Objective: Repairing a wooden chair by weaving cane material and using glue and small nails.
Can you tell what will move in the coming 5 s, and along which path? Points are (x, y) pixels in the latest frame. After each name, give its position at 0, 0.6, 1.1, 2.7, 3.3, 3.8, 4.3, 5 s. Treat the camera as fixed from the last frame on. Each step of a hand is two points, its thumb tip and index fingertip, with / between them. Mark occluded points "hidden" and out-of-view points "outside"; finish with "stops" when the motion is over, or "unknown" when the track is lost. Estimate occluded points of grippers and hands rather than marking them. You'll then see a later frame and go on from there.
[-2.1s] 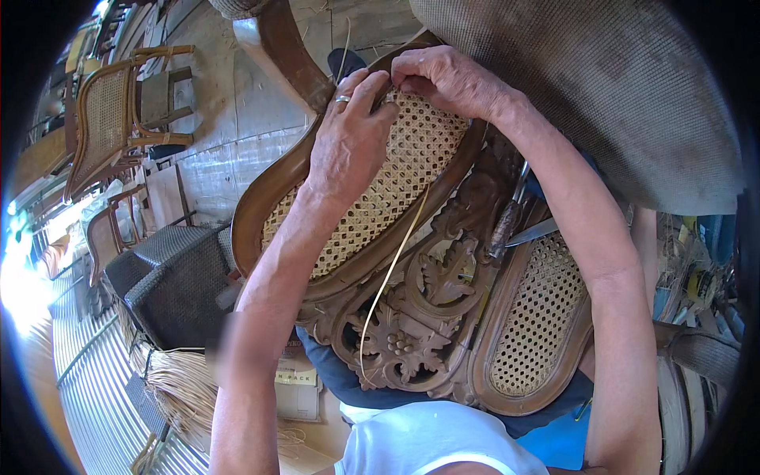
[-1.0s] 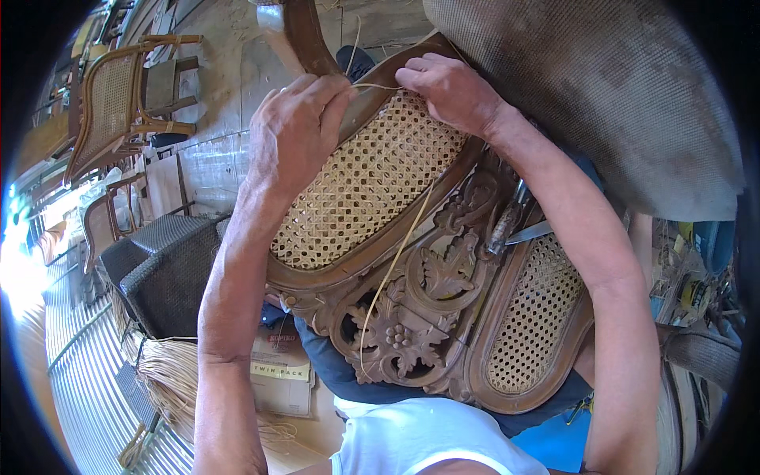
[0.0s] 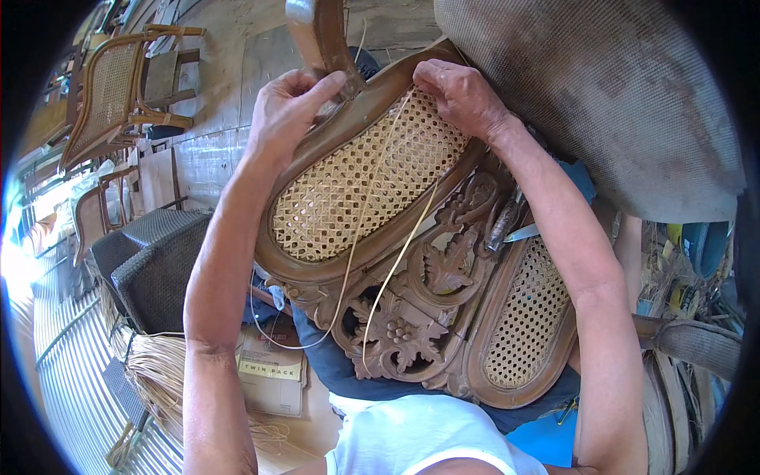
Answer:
carved wooden armchair with cane panels: (470, 214) (470, 217) (472, 218) (465, 206) (490, 216) (481, 215) (470, 216) (470, 215)
knife with pale green handle: (527, 232) (527, 232) (527, 232) hidden hidden (631, 401) (488, 140) (467, 116)
left hand: (341, 77)/(330, 87) (378, 84)/(363, 97) (371, 82)/(360, 95) (345, 81)/(336, 94) (373, 80)/(361, 93) (378, 78)/(366, 88) (380, 83)/(365, 92) (377, 84)/(364, 95)
right hand: (430, 87)/(419, 79) (422, 86)/(416, 81) (502, 147)/(499, 129) (597, 407)/(595, 402) (623, 285)/(622, 287) (657, 373)/(653, 361) (457, 101)/(463, 120) (429, 91)/(436, 109)

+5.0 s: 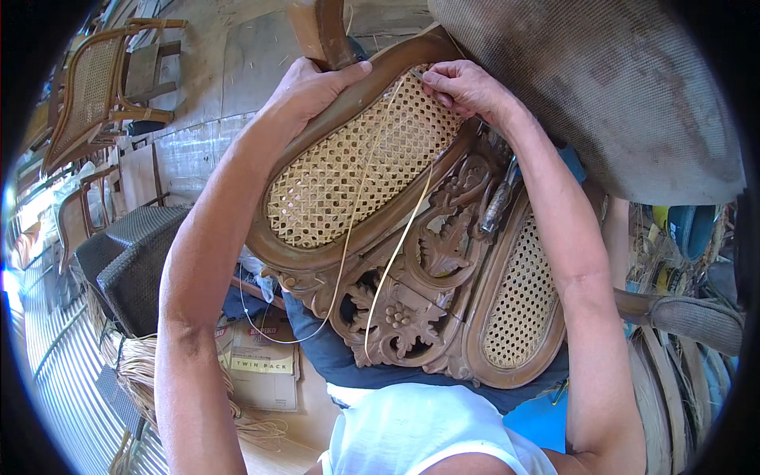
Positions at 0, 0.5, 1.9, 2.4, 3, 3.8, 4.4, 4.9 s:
carved wooden armchair with cane panels: (464, 197) (462, 198) (462, 194) (460, 188) (462, 196) (463, 195) (459, 156) (454, 152)
knife with pale green handle: (461, 100) (457, 96) (454, 88) (466, 82) (470, 79) (472, 68) (489, 231) (554, 221)
left hand: (370, 67)/(355, 78) (371, 66)/(355, 77) (367, 68)/(350, 77) (373, 66)/(354, 77) (375, 69)/(352, 77) (367, 69)/(349, 75) (373, 51)/(352, 61) (384, 89)/(318, 64)
right hand: (421, 75)/(427, 93) (416, 74)/(427, 93) (413, 75)/(419, 85) (426, 75)/(430, 75) (428, 71)/(428, 71) (428, 70)/(421, 67) (428, 262)/(459, 245) (487, 319)/(509, 311)

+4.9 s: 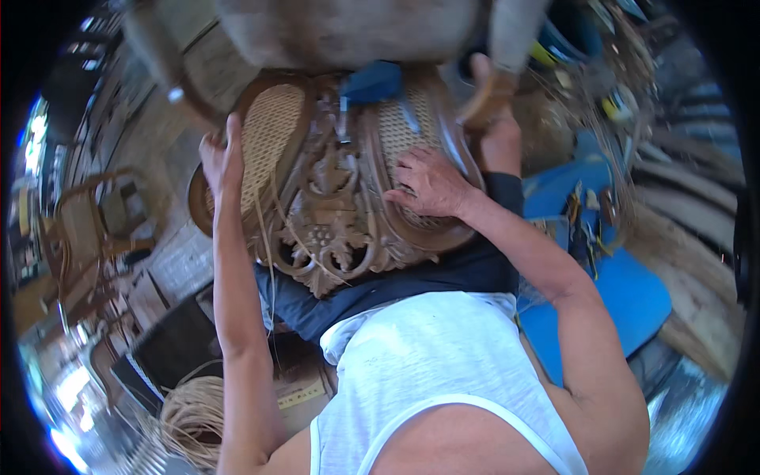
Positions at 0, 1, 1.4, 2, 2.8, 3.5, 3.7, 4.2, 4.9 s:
left hand: (244, 113)/(216, 127) (198, 311)/(200, 319) (199, 290)/(200, 295) (196, 285)/(198, 290) (195, 278)/(199, 283) (194, 265)/(198, 266) (192, 263)/(196, 264) (197, 255)/(200, 255) (213, 234)/(219, 231)
right hand: (397, 197)/(414, 183) (531, 227)/(532, 220) (531, 237)/(536, 230) (527, 230)/(532, 222) (536, 238)/(538, 231) (539, 237)/(536, 233) (540, 238)/(539, 233) (543, 242)/(544, 239) (549, 243)/(550, 241)

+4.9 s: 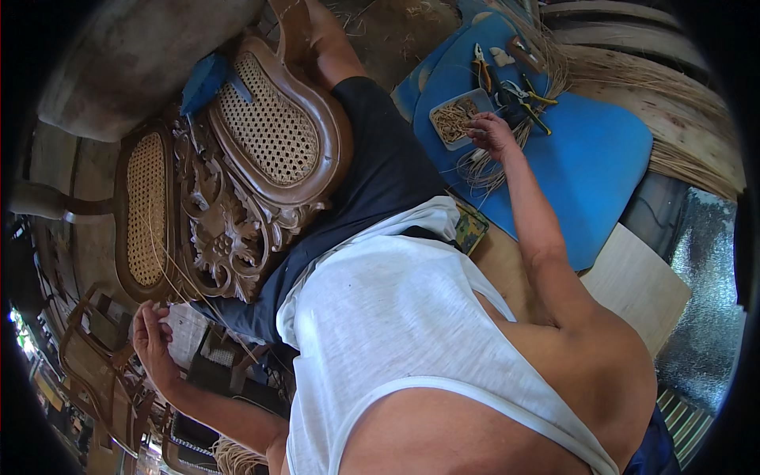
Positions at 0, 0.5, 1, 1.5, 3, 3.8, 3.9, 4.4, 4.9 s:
small wooden peg: hidden hidden hidden hidden (323, 158) (242, 166) (194, 167) (141, 192) (135, 157)
left hand: (145, 308)/(151, 301) (149, 311)/(155, 304) (148, 312)/(155, 307) (144, 305)/(150, 300) (326, 176)/(319, 140) (231, 180)/(227, 172) (193, 181)/(188, 175) (140, 197)/(140, 196) (141, 191)/(129, 198)
right hand: (472, 120)/(474, 117) (475, 121)/(476, 114) (461, 117)/(463, 112) (464, 122)/(465, 116) (331, 153)/(331, 154) (247, 166)/(251, 167) (204, 164)/(205, 166) (145, 189)/(144, 187) (136, 156)/(136, 153)

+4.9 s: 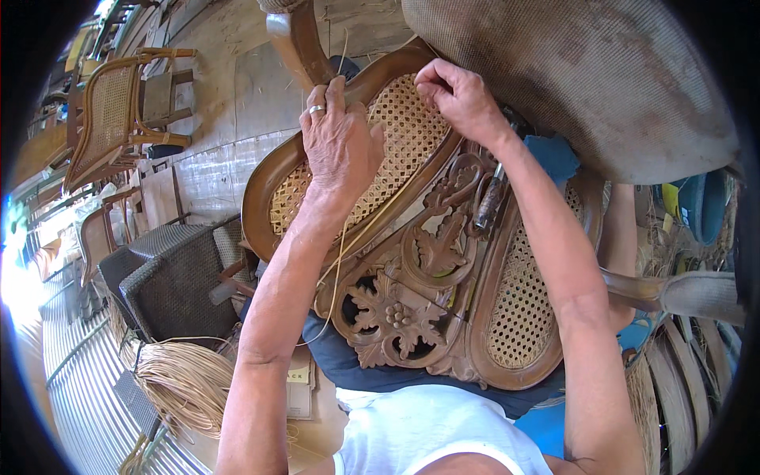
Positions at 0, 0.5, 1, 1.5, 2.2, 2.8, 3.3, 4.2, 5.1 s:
long thin cane strand: (341, 252) (315, 239) (315, 225) (315, 226) (316, 227) (311, 224) (303, 225) (278, 213) (321, 225)
small wooden peg: (417, 84) (392, 75) (387, 82) (386, 84) hidden hidden hidden hidden hidden
left hand: (379, 124)/(358, 106) (369, 76)/(366, 73) (377, 74)/(374, 74) (379, 78)/(374, 77) (374, 73)/(370, 70) (360, 78)/(354, 73) (340, 105)/(330, 101) (331, 109)/(327, 115) (351, 133)/(343, 129)
right hand: (421, 87)/(423, 83) (396, 73)/(394, 72) (401, 80)/(397, 79) (394, 80)/(390, 78) (395, 83)/(388, 76) (394, 87)/(392, 78) (396, 83)/(391, 77) (397, 90)/(384, 86) (395, 92)/(395, 85)

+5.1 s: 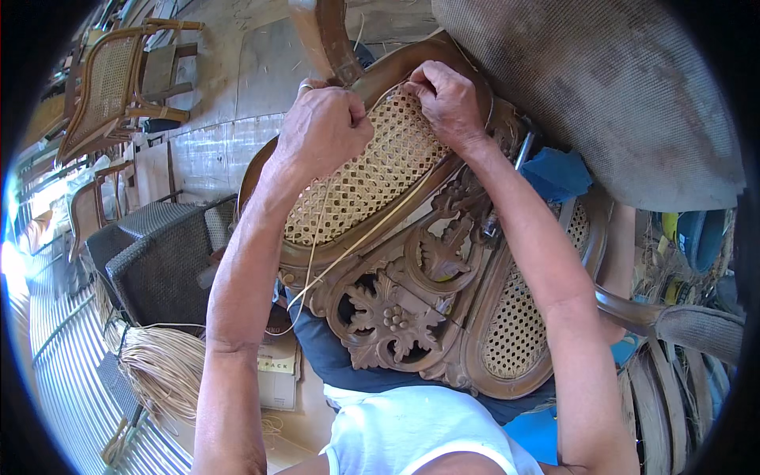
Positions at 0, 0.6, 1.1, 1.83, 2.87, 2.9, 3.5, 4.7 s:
long thin cane strand: (321, 220) (299, 237) (295, 234) (299, 239) (294, 247) (294, 247) (295, 247) (318, 215)
knife with pale green handle: (558, 249) (558, 249) (558, 249) (552, 242) (455, 104) (454, 104) (453, 99) (500, 223)
right hand: (412, 85)/(413, 78) (406, 77)/(405, 72) (572, 239)/(566, 213) (537, 250)/(543, 240) (419, 85)/(434, 108) (419, 85)/(433, 108) (410, 84)/(430, 104) (417, 194)/(451, 187)

